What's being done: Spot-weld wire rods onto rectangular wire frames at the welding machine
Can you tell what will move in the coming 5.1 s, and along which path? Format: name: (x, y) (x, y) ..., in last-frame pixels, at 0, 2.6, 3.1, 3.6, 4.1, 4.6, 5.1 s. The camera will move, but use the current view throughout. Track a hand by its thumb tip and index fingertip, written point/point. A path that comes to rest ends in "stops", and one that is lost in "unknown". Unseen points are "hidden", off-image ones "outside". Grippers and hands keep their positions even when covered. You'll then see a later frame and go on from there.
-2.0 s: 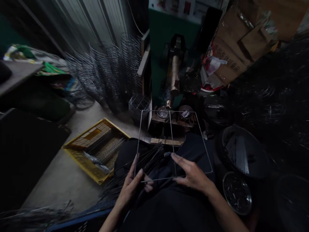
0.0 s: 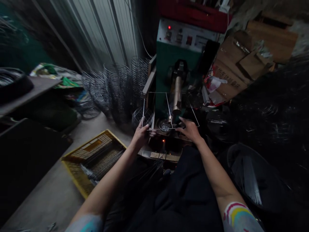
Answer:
rectangular wire frame: (169, 111) hidden hidden (176, 142) (177, 136) (173, 137) (169, 133)
small metal pin: hidden hidden hidden hidden hidden (176, 143) (170, 135)
right hand: (177, 129)/(178, 117) (245, 220)/(244, 219) (237, 211)/(239, 211) (243, 219)/(244, 219) (225, 195)/(225, 199) (178, 144)/(178, 146) (171, 134)/(172, 138)

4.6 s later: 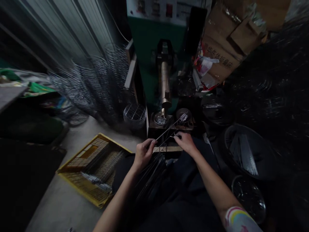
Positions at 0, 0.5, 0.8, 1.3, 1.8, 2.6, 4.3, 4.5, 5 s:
rectangular wire frame: (168, 131) (163, 128) (162, 126) (163, 122) (164, 121) (166, 116) hidden hidden hidden
small metal pin: (172, 137) (165, 130) (165, 127) (166, 123) (165, 121) (168, 118) hidden hidden hidden
left hand: (155, 141)/(157, 143) (150, 141)/(152, 143) (149, 140)/(152, 141) (150, 137)/(152, 138) (150, 133)/(153, 135) (155, 128)/(157, 130) (101, 187)/(102, 190) (124, 193)/(120, 199) (128, 160)/(126, 164)
right hand: (175, 137)/(175, 139) (166, 128)/(167, 132) (165, 127)/(166, 130) (166, 124)/(167, 127) (165, 121)/(168, 125) (170, 117)/(171, 121) (162, 161)/(164, 162) (165, 158)/(166, 158) (213, 144)/(212, 143)

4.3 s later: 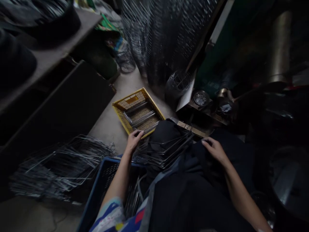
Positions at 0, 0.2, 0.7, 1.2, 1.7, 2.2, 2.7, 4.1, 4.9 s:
rectangular wire frame: hidden hidden (182, 141) (188, 136) (194, 132) (243, 139) (202, 157) (224, 149) (224, 152)
straight wire rod: hidden hidden hidden hidden hidden hidden (293, 186) (231, 148) (228, 149)
left hand: (146, 133)/(145, 135) (165, 148)/(160, 150) (176, 125)/(170, 127) unknown
right hand: (203, 142)/(201, 143) (207, 141)/(205, 140) (267, 156)/(263, 154) (269, 176)/(270, 179) (262, 171)/(262, 174) (272, 173)/(276, 171) (297, 184)/(294, 180) (223, 184)/(226, 164) (221, 190)/(224, 172)

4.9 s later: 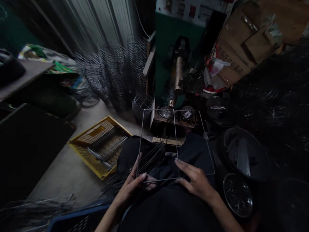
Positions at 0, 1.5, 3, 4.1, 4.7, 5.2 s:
rectangular wire frame: (174, 144) (172, 132) (172, 91) hidden hidden (180, 124)
straight wire rod: (176, 141) (174, 130) (171, 89) hidden hidden hidden
left hand: (147, 173)/(139, 158) (149, 160)/(142, 144) (153, 106)/(149, 98) unknown
right hand: (180, 179)/(175, 160) (177, 162)/(173, 147) (188, 102)/(191, 98) (244, 169)/(240, 168) (235, 182)/(235, 180) (231, 165)/(229, 164)

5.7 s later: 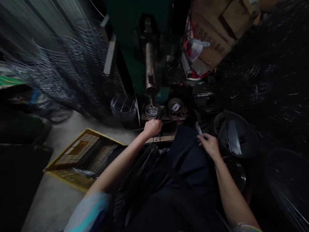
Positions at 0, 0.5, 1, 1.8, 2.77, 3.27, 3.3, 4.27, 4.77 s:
rectangular wire frame: (158, 121) (155, 121) (150, 117) (149, 110) (152, 105) (155, 107) (155, 109) hidden hidden
small metal pin: (198, 136) (159, 122) (153, 118) (152, 109) (155, 106) (157, 108) (158, 110) hidden hidden
left hand: (161, 124)/(159, 125) (142, 134)/(144, 136) (137, 132)/(140, 134) (136, 123)/(140, 126) (142, 117)/(145, 121) (142, 120)/(144, 124) (142, 123)/(144, 126) unknown
right hand: (197, 135)/(197, 138) (159, 121)/(160, 125) (153, 117)/(155, 120) (152, 110)/(155, 113) (156, 105)/(160, 109) (158, 108)/(160, 113) (158, 110)/(160, 116) (155, 156)/(157, 155) (172, 141)/(173, 140)

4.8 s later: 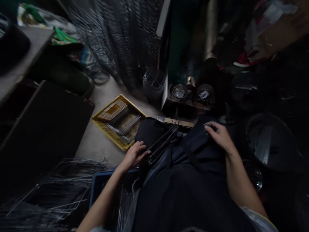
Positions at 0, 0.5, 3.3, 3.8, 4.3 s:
rectangular wire frame: hidden (168, 141) (203, 145) (183, 134) (190, 132)
straight wire rod: hidden hidden hidden (275, 147) (213, 132)
left hand: (150, 151)/(145, 155) (159, 145)/(151, 150) (168, 148)/(169, 144) (155, 160)/(148, 145) (161, 158)/(152, 141)
right hand: (206, 126)/(204, 126) (256, 139)/(256, 140) unknown

